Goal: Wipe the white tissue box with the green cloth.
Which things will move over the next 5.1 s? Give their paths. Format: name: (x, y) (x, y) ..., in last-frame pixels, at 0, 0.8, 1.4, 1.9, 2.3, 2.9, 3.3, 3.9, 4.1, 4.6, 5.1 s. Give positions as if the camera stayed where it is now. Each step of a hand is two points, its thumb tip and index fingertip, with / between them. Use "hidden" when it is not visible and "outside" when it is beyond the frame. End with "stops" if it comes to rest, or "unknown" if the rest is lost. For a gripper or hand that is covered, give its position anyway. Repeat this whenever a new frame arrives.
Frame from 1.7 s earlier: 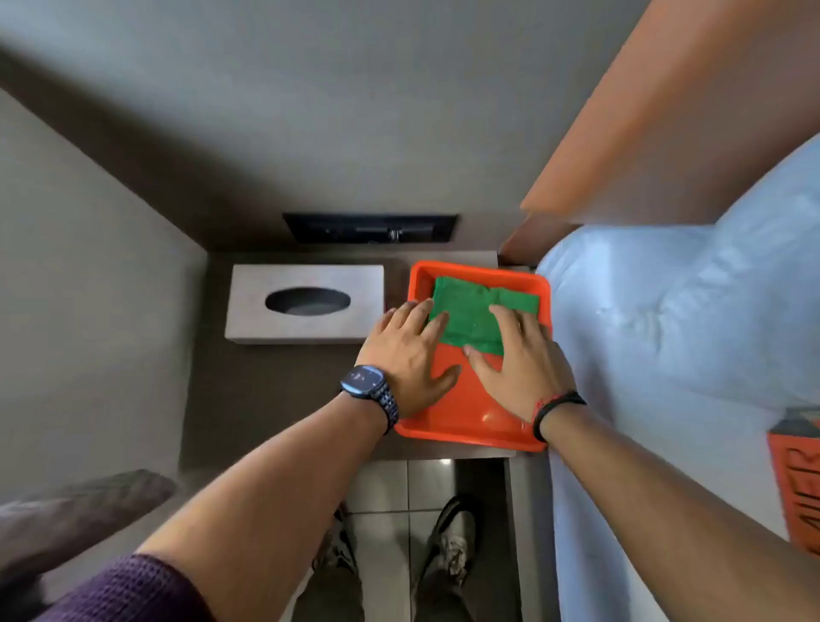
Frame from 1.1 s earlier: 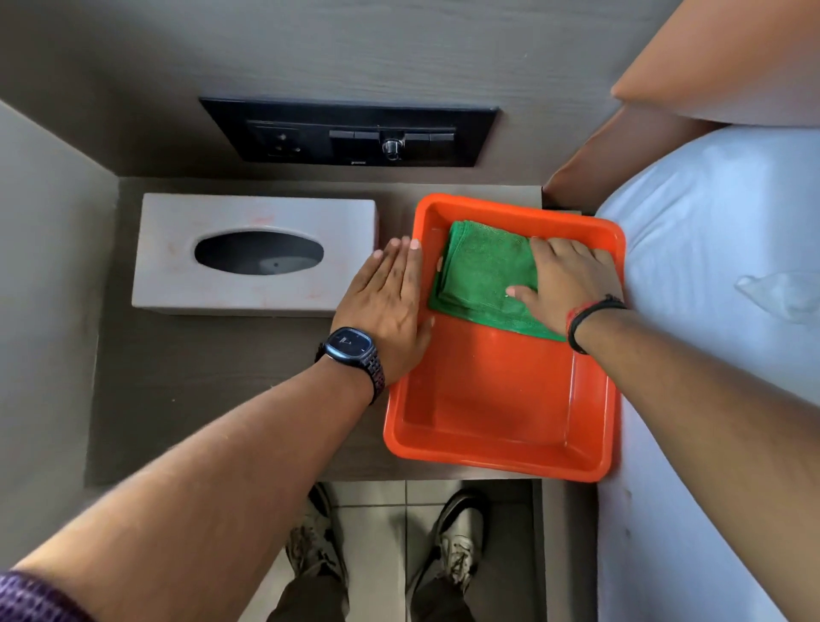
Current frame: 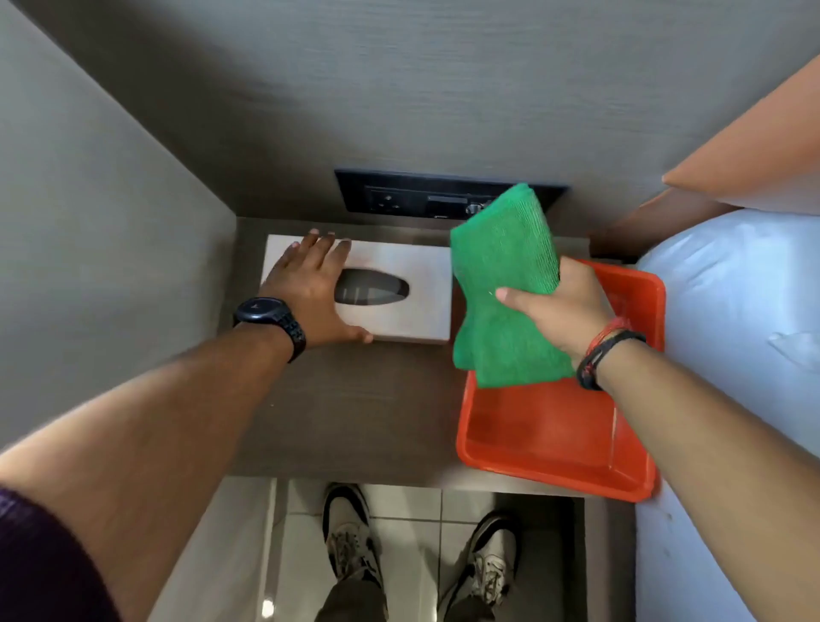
green cloth: (510, 290) (421, 286) (399, 287) (376, 285) (404, 299) (337, 292) (354, 295) (304, 296) (307, 307) (298, 299) (304, 304)
left hand: (369, 337)/(344, 235) (330, 343)/(329, 233) (335, 349)/(328, 243) (333, 352)/(332, 239) (331, 355)/(317, 228) (331, 331)/(308, 213) (406, 276)/(369, 230) (318, 273)/(293, 231) (339, 291)/(319, 246) (320, 285)/(304, 241) (317, 286)/(303, 241)
right hand: (486, 292)/(496, 279) (395, 284)/(421, 242) (392, 292)/(403, 251) (352, 279)/(369, 240) (407, 304)/(420, 268) (356, 277)/(363, 243) (442, 276)/(449, 247) (443, 276)/(450, 248) (441, 278)/(447, 249) (423, 275)/(447, 249) (423, 276)/(445, 250)

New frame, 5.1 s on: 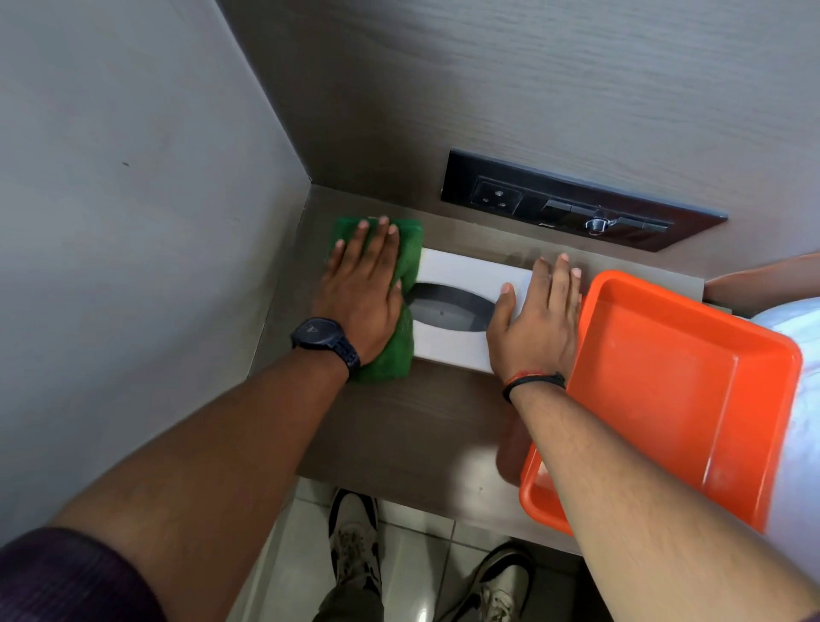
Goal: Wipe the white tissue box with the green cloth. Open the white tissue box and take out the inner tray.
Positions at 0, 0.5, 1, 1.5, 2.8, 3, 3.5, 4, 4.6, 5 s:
green cloth: (377, 298) (375, 303) (472, 346) (680, 396) (673, 375) stops
white tissue box cover: (448, 308) (448, 308) (448, 308) (448, 308) (446, 309) (447, 307) (439, 296) (439, 302) (434, 305) (387, 406)
left hand: (392, 279)/(387, 226) (370, 270)/(388, 215) (442, 308)/(447, 270) (668, 369)/(651, 334) (402, 294)/(366, 287) (402, 291)/(368, 274) (390, 277)/(367, 251) (389, 286)/(360, 258) (376, 282)/(349, 253) (335, 386)/(305, 358)
right hand: (514, 289)/(541, 264) (380, 321)/(414, 322) (497, 348)/(497, 326) (705, 387)/(698, 366) (502, 318)/(547, 327) (496, 309)/(547, 317) (485, 295)/(534, 290) (486, 298)/(545, 283) (498, 306)/(555, 285) (446, 413)/(509, 389)

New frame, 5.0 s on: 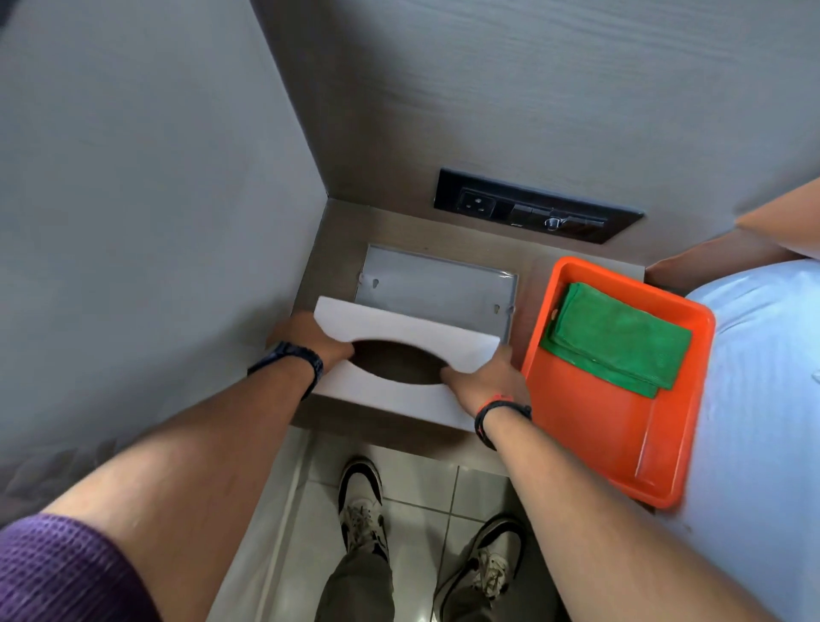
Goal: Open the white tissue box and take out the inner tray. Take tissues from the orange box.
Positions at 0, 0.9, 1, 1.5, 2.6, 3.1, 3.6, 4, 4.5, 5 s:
white tissue box cover: (398, 363) (424, 377) stops
left hand: (356, 352)/(330, 332) (582, 330)/(539, 300) (706, 369)/(654, 336) outside unknown
right hand: (444, 368)/(492, 351) (674, 332)/(763, 291) outside outside unknown

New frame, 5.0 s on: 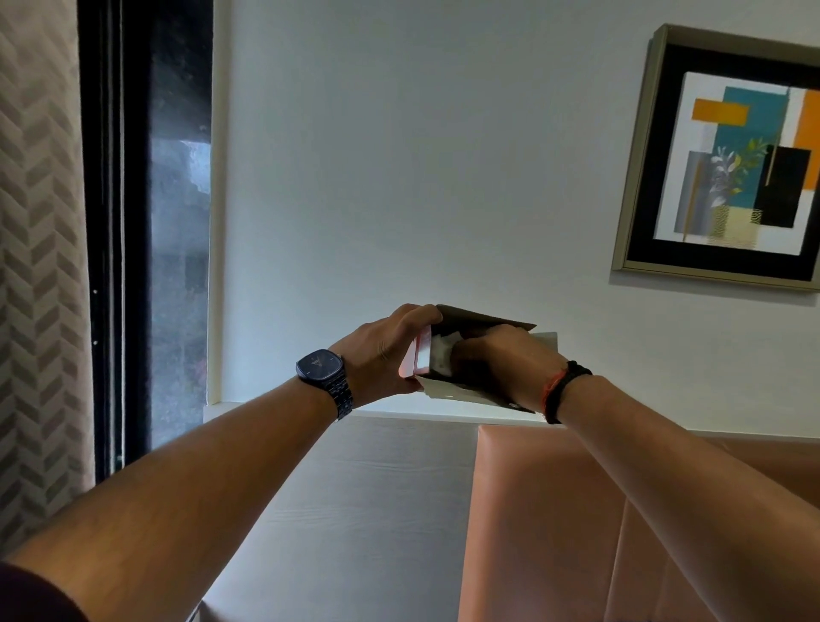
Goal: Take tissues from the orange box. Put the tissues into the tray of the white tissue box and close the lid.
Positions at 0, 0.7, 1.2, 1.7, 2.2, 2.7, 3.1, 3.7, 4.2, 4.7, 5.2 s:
orange cardboard tissue box: (461, 359) (449, 366) (497, 388) outside outside outside outside hidden hidden hidden hidden
stack of white tissues: (448, 355) (486, 307) (618, 259) outside outside outside outside outside outside outside outside
left hand: (416, 391)/(437, 312) (436, 380)/(423, 262) (489, 373)/(407, 343) outside outside outside outside outside outside outside outside
right hand: (463, 362)/(455, 357) (518, 292)/(538, 245) (676, 241)/(688, 214) outside outside outside outside outside outside outside outside

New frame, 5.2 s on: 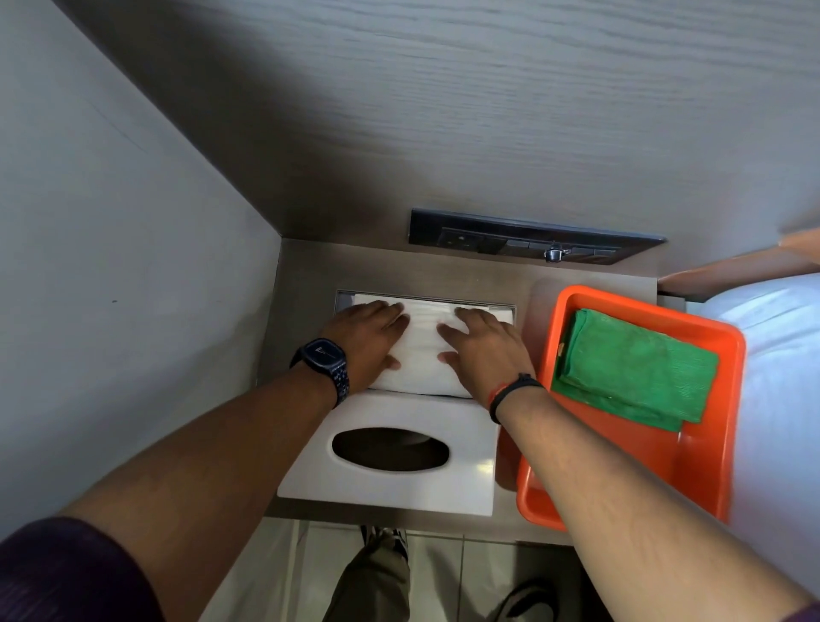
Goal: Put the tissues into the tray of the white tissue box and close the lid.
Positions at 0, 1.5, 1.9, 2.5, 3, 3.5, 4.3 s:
white tissue box cover: (391, 450) (417, 423) (435, 345) stops
left hand: (395, 358)/(404, 309) (361, 396)/(307, 370) (383, 329)/(347, 307) (379, 329)/(345, 306) (380, 324)/(343, 299) (384, 331)/(333, 303) (410, 378)/(368, 292)
right hand: (442, 353)/(442, 324) (482, 423)/(523, 423) (488, 343)/(532, 344) (486, 337)/(530, 335) (485, 335)/(523, 335) (477, 338)/(524, 336) (439, 340)/(435, 345)

